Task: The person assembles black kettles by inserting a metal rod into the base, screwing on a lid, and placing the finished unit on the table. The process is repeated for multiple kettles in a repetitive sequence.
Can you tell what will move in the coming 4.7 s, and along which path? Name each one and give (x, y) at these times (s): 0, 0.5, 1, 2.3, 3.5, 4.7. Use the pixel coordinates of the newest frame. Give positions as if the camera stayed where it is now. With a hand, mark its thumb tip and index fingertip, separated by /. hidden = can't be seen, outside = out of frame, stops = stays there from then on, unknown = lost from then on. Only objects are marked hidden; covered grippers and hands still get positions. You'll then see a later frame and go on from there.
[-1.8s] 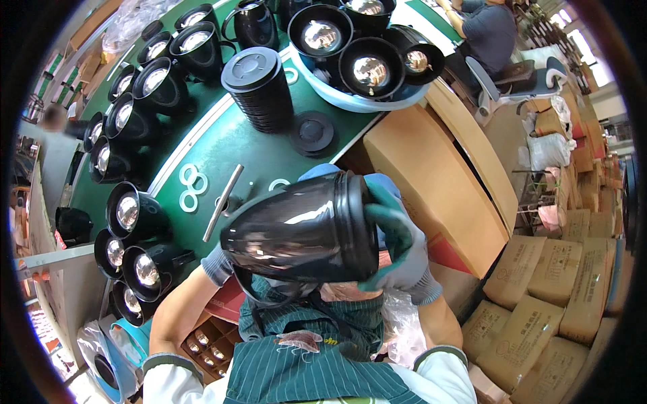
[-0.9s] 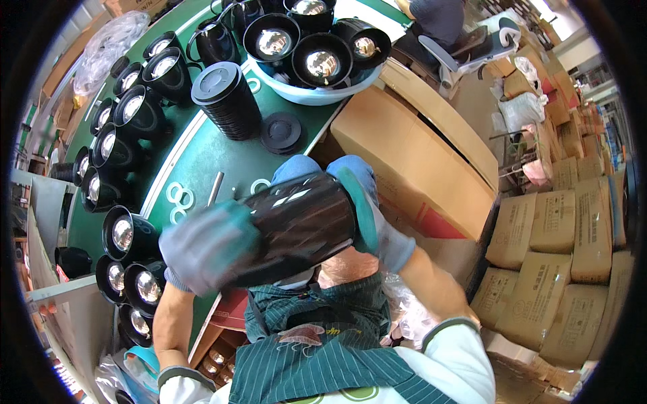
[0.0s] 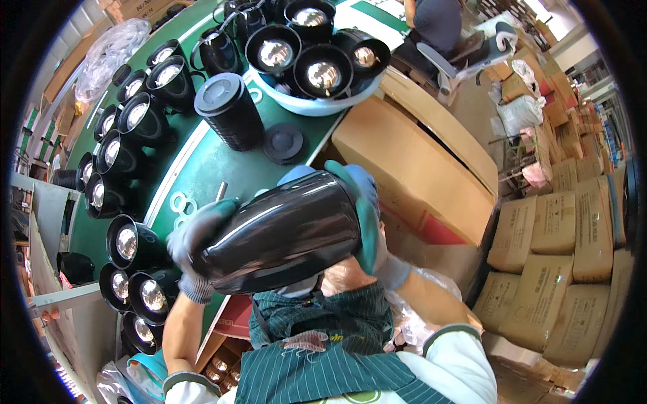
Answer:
black kettle: (278, 232) (278, 243) (340, 241) (317, 276) stops
metal T-handle wrench: (220, 194) (220, 194) (220, 194) (346, 223) (330, 224) (334, 243)
round black screw-on lid: (358, 217) (354, 236) hidden (332, 257) (322, 258) (328, 266)
left hand: (226, 230)/(231, 212) (227, 236)/(233, 221) (315, 285)/(337, 200) (312, 258)/(323, 215) (377, 206)/(378, 218) (319, 293)/(296, 253)
right hand: (348, 221)/(340, 185) (365, 261)/(347, 189) (394, 212)/(363, 201) (397, 225)/(363, 181) (322, 336)/(335, 321) (316, 199)/(301, 188)

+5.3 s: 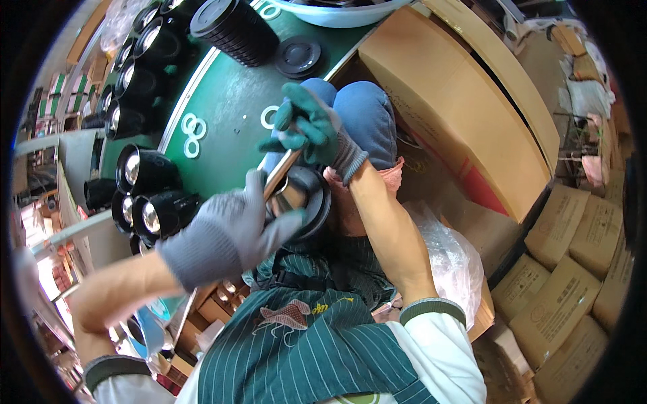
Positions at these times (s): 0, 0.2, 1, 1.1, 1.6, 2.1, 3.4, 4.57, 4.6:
black kettle: (301, 210) (301, 210) (301, 210) (301, 210) (301, 210) (301, 210) hidden outside outside
black kettle: (160, 43) (160, 43) (160, 43) (160, 43) (160, 43) (160, 43) (160, 43) outside hidden
metal T-handle wrench: (280, 174) (289, 172) (300, 193) (292, 195) (286, 168) (283, 162) (218, 116) stops
round black screw-on lid: (299, 202) (306, 201) (291, 216) (287, 212) (296, 198) (283, 191) hidden hidden hidden
left hand: (296, 215)/(251, 180) (298, 193)/(270, 178) (287, 217)/(315, 166) (291, 187)/(320, 145) (324, 141)/(325, 143) (290, 99)/(306, 98) unknown
right hand: (296, 127)/(286, 86) (310, 108)/(294, 104) (360, 208)/(354, 233) (346, 248)/(337, 249) (333, 280)/(344, 269) (310, 273)/(286, 237) (348, 109)/(322, 103) (374, 93)/(333, 92) (361, 90)/(328, 89)

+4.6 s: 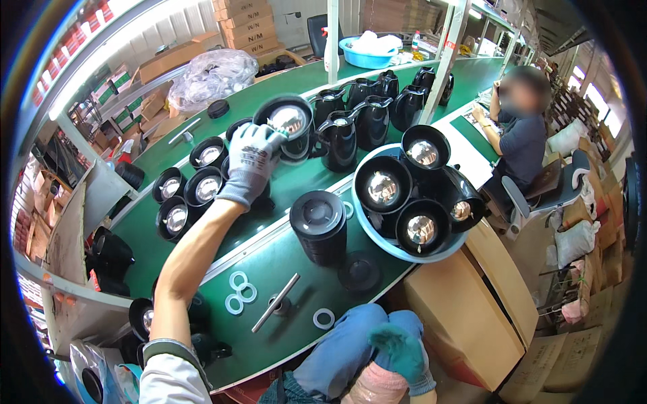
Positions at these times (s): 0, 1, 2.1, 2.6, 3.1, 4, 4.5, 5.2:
black kettle: (288, 127) (303, 367) (299, 366) (329, 390) (354, 377) (354, 379) (351, 386) (344, 389)
round black screw-on lid: (359, 273) (359, 273) (342, 372) (371, 403) (414, 382) (412, 381) outside (400, 385)
left hand: (279, 157)/(285, 141) (262, 342)/(289, 344) (295, 353)/(304, 334) (323, 382)/(342, 360) (310, 349)/(316, 325) (311, 349)/(315, 328) (302, 336)/(315, 324) (307, 360)/(316, 346)
right hand: (412, 339)/(384, 325) outside/(347, 395) outside/(335, 366) outside outside/(421, 348) (407, 386)/(423, 340) outside/(426, 389) (403, 365)/(401, 337)

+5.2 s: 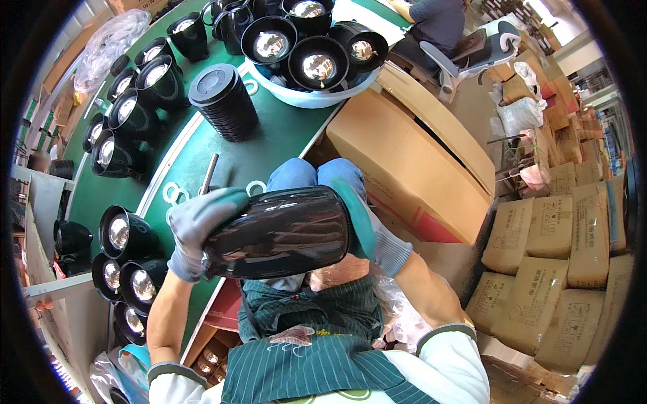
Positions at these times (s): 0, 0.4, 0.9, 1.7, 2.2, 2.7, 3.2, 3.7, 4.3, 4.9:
black kettle: (278, 232) (272, 232) (279, 228) (280, 242) (352, 249) (332, 252) (310, 270) stops
metal T-handle wrench: (207, 180) (207, 180) (207, 180) (207, 180) (207, 180) (207, 180) (314, 219) (312, 235) (325, 234) (317, 239)
round black screw-on lid: (350, 222) (345, 218) (355, 214) hidden hidden (334, 231) (319, 247) (317, 258) (315, 258) (311, 264)
left hand: (234, 217)/(235, 195) (221, 221)/(222, 199) (228, 225)/(229, 203) (244, 237)/(243, 206) (324, 302)/(338, 205) (229, 222)/(205, 197) (282, 248)/(293, 205) (308, 270)/(290, 229) (293, 222)/(294, 206) (346, 204)/(333, 213)
right hand: (338, 190)/(330, 169) (299, 214)/(312, 180) (332, 216)/(325, 178) (356, 204)/(328, 189) (357, 218)/(353, 193) (332, 246)/(327, 207) (400, 215)/(368, 180) (329, 186)/(304, 180) (365, 206)/(342, 213) (347, 329)/(355, 313)

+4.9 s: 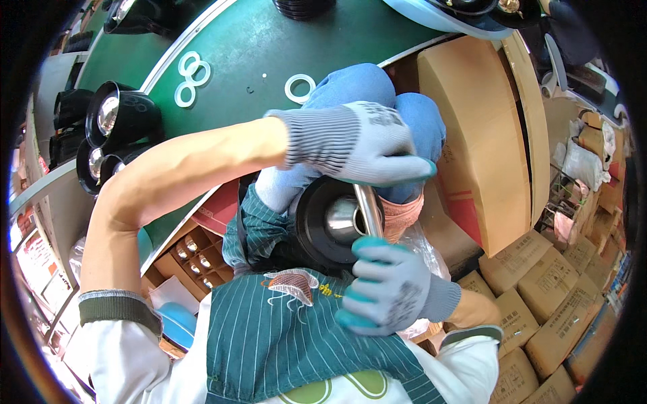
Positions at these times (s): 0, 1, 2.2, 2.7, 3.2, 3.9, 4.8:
black kettle: (334, 226) (334, 226) (334, 226) (343, 252) outside outside outside
metal T-handle wrench: (368, 210) (350, 243) (357, 213) (219, 82) (219, 85) stops
round black screw-on lid: (340, 221) hidden (333, 225) (355, 267) hidden hidden hidden
left hand: (422, 170)/(395, 165) (348, 223)/(323, 184) (341, 215)/(350, 158) (238, 105)/(214, 76) unknown
right hand: (346, 317)/(364, 305) (435, 330)/(394, 292) (413, 218)/(416, 183) (329, 310)/(393, 257) (464, 4)/outside (483, 108)/(440, 78) outside

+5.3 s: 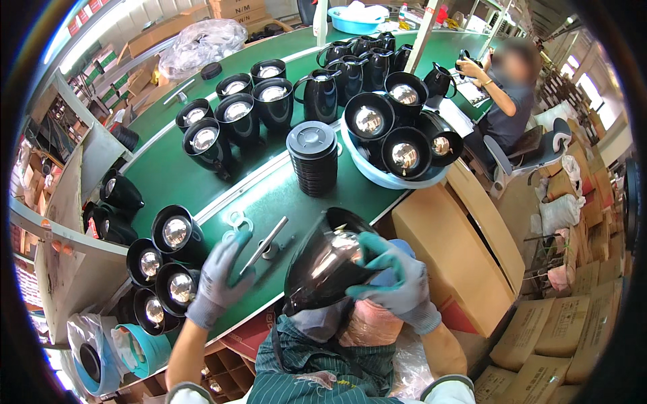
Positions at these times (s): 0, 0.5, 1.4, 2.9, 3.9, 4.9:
black kettle: (326, 263) (283, 263) (293, 277) (315, 304) (314, 294) (314, 283)
round black screw-on lid: (311, 139) (311, 139) (326, 262) (388, 315) (379, 306) (384, 292)
left hand: (258, 277)/(253, 238) (267, 270)/(278, 257) (303, 283)/(313, 275) (295, 278)/(301, 269) (275, 273)/(280, 264) (292, 279)/(293, 264)
right hand: (352, 296)/(367, 263) (316, 257)/(322, 246) (324, 317)/(307, 258) (361, 359)/(404, 301) (358, 351)/(382, 276) (372, 349)/(393, 271)

